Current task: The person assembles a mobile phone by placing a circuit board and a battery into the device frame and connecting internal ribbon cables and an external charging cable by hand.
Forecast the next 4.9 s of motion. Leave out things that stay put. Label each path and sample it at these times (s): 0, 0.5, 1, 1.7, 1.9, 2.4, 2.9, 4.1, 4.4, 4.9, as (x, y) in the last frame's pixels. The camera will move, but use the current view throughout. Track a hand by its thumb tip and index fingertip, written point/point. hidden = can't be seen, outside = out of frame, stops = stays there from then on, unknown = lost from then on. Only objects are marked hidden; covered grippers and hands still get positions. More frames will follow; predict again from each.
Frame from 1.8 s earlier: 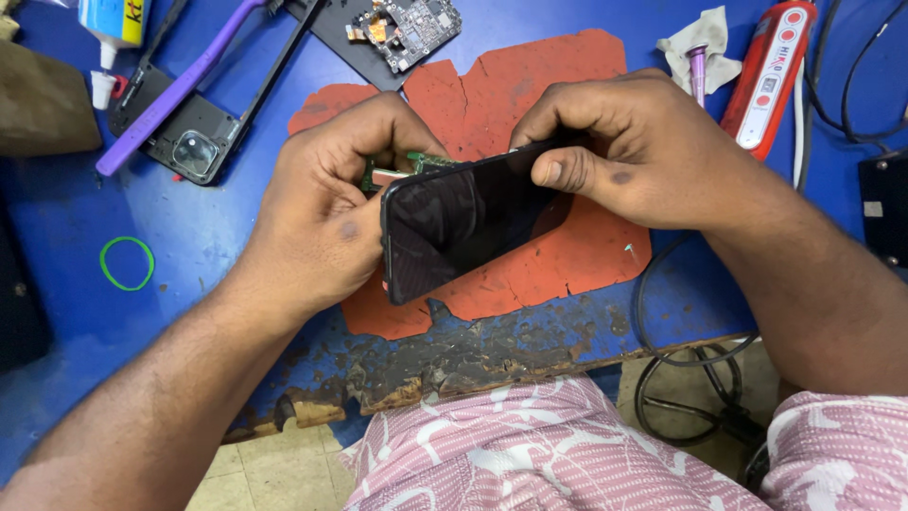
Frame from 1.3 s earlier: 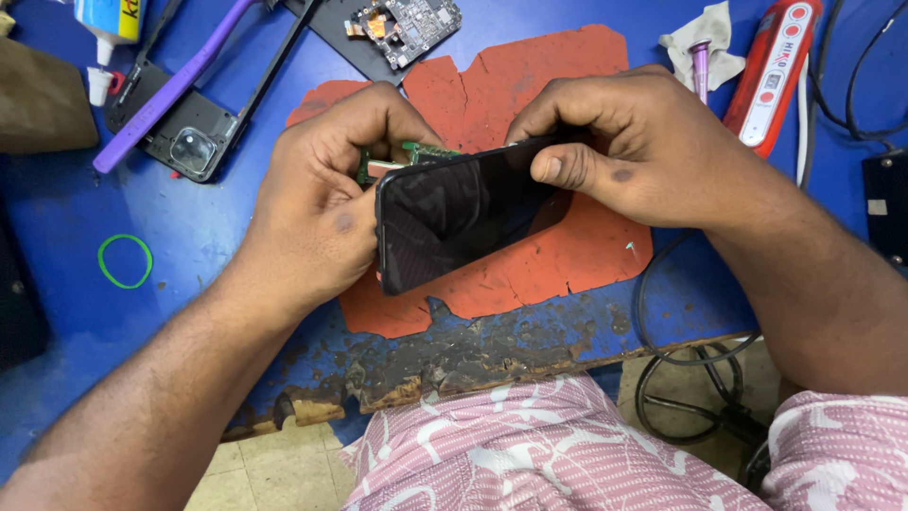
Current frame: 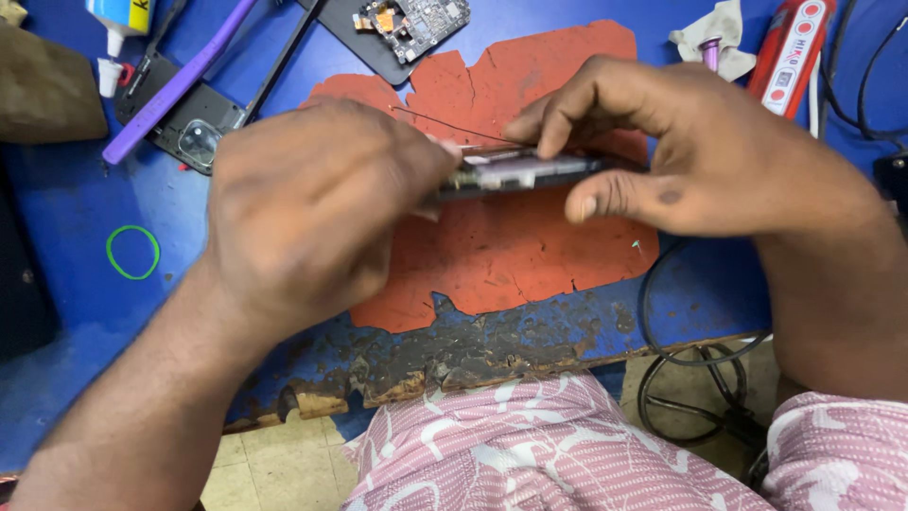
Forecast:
opened black smartphone: (490, 176) (480, 165) (464, 200) (458, 201) (458, 202) (464, 202) (463, 203) (463, 197) stops
green circuit board with copper shield: (457, 179) (443, 179) (394, 213) (394, 213) (403, 236) (403, 222) stops
black charging cable: (644, 291) (644, 291) (644, 291) (644, 291) (636, 273) (646, 275) stops
left hand: (425, 179)/(437, 156) (420, 232)/(432, 179) (371, 136)/(364, 129) (365, 153)/(394, 126) (415, 203)/(425, 173) (385, 194)/(391, 143) (384, 194)/(390, 144) (406, 270)/(404, 157) (403, 264)/(409, 160) (406, 267)/(412, 160)
right hand: (570, 218)/(554, 147) (544, 241)/(546, 154) (526, 263)/(506, 161) (591, 138)/(587, 115) (598, 180)/(597, 148) (585, 207)/(578, 167) (612, 177)/(615, 138) (610, 186)/(594, 155) (603, 186)/(590, 153) (599, 184)/(586, 156)

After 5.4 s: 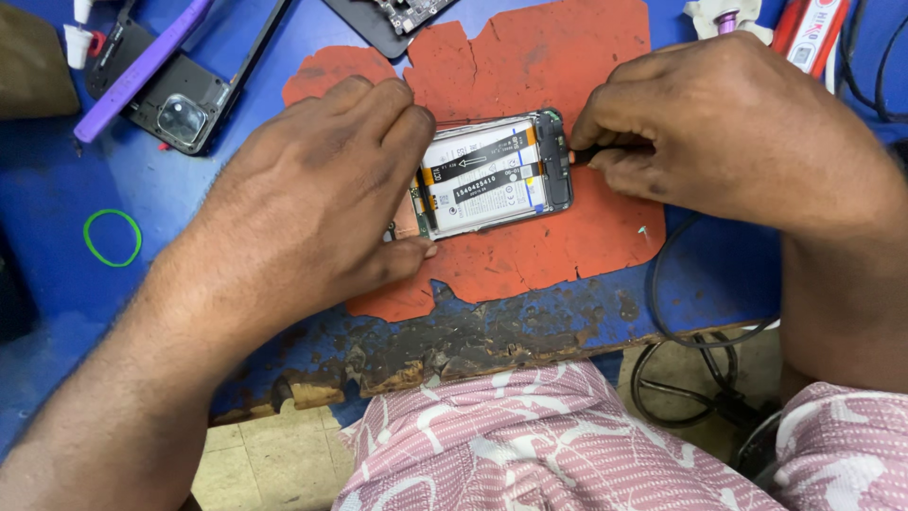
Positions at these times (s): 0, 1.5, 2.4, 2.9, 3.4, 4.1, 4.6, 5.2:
green circuit board with copper shield: (406, 213) hidden hidden (392, 219) (388, 215) (400, 225) (399, 222) (393, 208)
left hand: (413, 248)/(409, 147) (398, 190)/(391, 163) (394, 184)/(385, 167) (368, 151)/(363, 143) (329, 225)/(393, 194) (359, 236)/(372, 216) (367, 215)/(371, 214) (378, 180)/(372, 161)
right hand: (602, 170)/(593, 133) (589, 101)/(593, 89) (562, 147)/(551, 109) (559, 151)/(547, 114) (563, 154)/(546, 120) (564, 159)/(547, 126) (548, 154)/(538, 122) (534, 163)/(528, 137)

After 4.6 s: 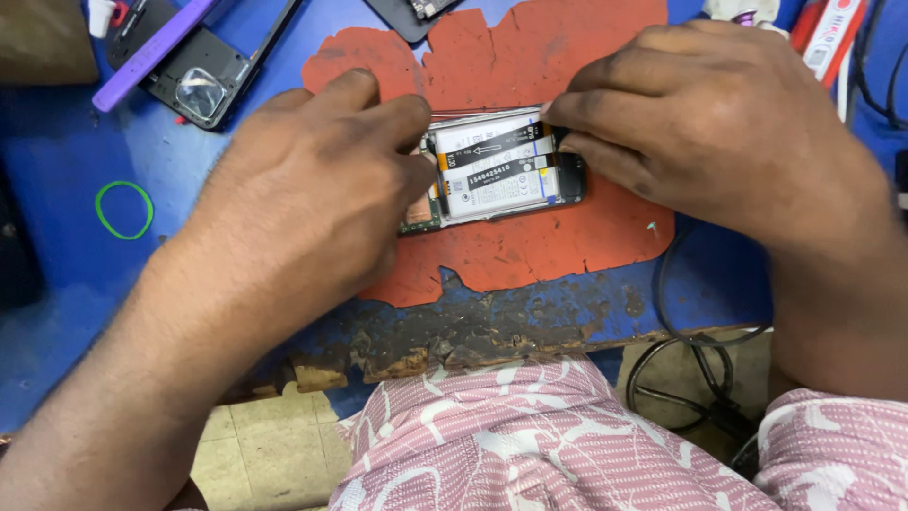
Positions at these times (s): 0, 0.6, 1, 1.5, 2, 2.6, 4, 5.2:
left hand: (387, 198)/(391, 197) (403, 162)/(397, 142) (369, 194)/(392, 193) (374, 205)/(415, 181) (377, 199)/(415, 186) (361, 190)/(384, 168) (379, 200)/(414, 183) (359, 205)/(391, 192)
right hand: (575, 145)/(567, 111) (562, 153)/(558, 126) (562, 155)/(555, 122) (558, 157)/(551, 124) (527, 190)/(474, 158) (523, 192)/(470, 164) (528, 185)/(470, 164) (534, 187)/(471, 162)

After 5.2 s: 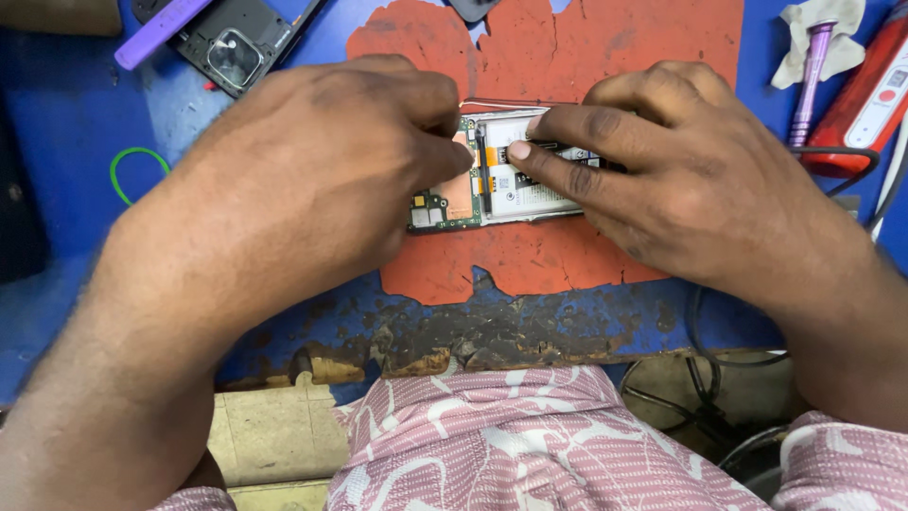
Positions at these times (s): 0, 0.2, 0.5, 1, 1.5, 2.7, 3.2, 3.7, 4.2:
opened black smartphone: (519, 168) (518, 168) (518, 166) (517, 166) (514, 171) (500, 174) (508, 171) (507, 178) (506, 179)
left hand: (399, 190)/(432, 179) (389, 190)/(418, 179) (398, 189)/(423, 178) (412, 195)/(452, 176) (431, 206)/(434, 185) (411, 156)/(419, 144) (413, 163)/(429, 108) (407, 220)/(411, 130) (392, 192)/(425, 109)
right hand: (583, 185)/(521, 153) (576, 184)/(520, 151) (577, 185)/(518, 153) (575, 186)/(517, 155) (563, 185)/(511, 155) (506, 235)/(484, 167) (507, 255)/(487, 173) (506, 249)/(486, 157) (504, 252)/(491, 148)

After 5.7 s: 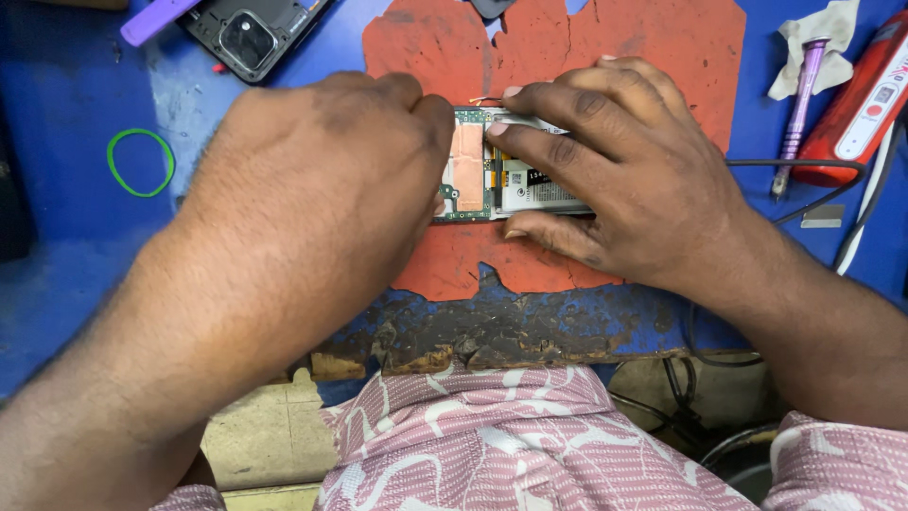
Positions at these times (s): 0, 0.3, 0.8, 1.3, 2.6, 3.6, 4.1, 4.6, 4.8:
green circuit board with copper shield: (467, 163) (463, 164) (471, 162) (472, 166) (468, 170) (465, 183) (467, 171) (464, 189) (463, 185)
left hand: (392, 182)/(401, 149) (405, 185)/(399, 152) (404, 175)/(409, 145) (403, 187)/(408, 161) (442, 122)/(447, 90) (427, 160)/(444, 115) (450, 197)/(449, 75) (434, 164)/(457, 121) (452, 254)/(455, 126)
right hand: (508, 242)/(500, 135) (509, 239)/(499, 126) (508, 239)/(486, 145) (509, 241)/(486, 152) (509, 239)/(487, 153) (512, 231)/(482, 157) (507, 248)/(480, 158) (493, 224)/(486, 154) (498, 216)/(502, 146)

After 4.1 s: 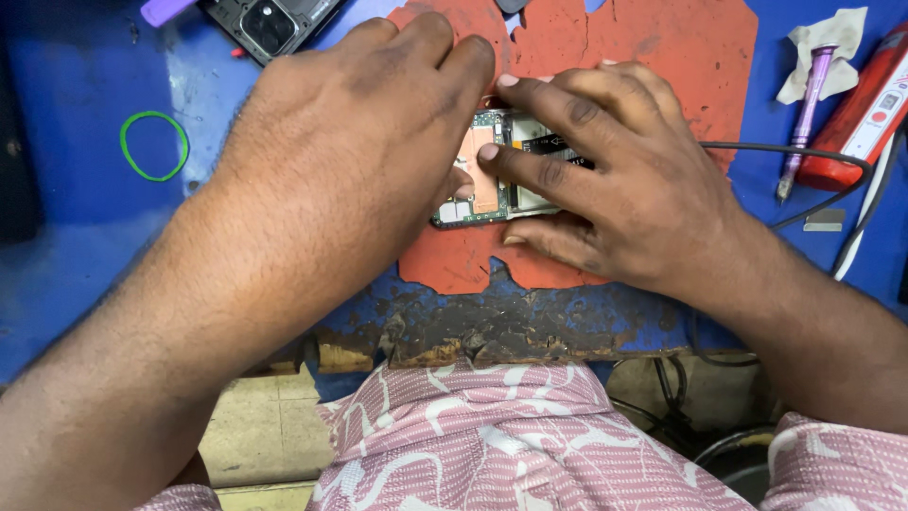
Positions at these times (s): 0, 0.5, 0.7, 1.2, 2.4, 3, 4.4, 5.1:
opened black smartphone: (528, 156) (519, 154) (524, 150) (552, 121) (566, 94) (569, 82) (561, 92) (552, 71)
black charging cable: (858, 162) (858, 162) (858, 162) (858, 162) (858, 162) (858, 162) (756, 259) (760, 259)
left hand: (458, 196)/(462, 76) (444, 163)/(467, 121) (460, 252)/(467, 125) (486, 141)/(480, 117) (468, 130)/(472, 80) (481, 110)/(464, 67) (470, 129)/(459, 87) (482, 111)/(443, 74)
right hand: (513, 249)/(488, 158) (499, 224)/(494, 155) (504, 216)/(509, 148) (614, 126)/(614, 94) (648, 123)/(683, 66) (665, 113)/(693, 80) (699, 109)/(697, 82) (671, 88)/(704, 59)

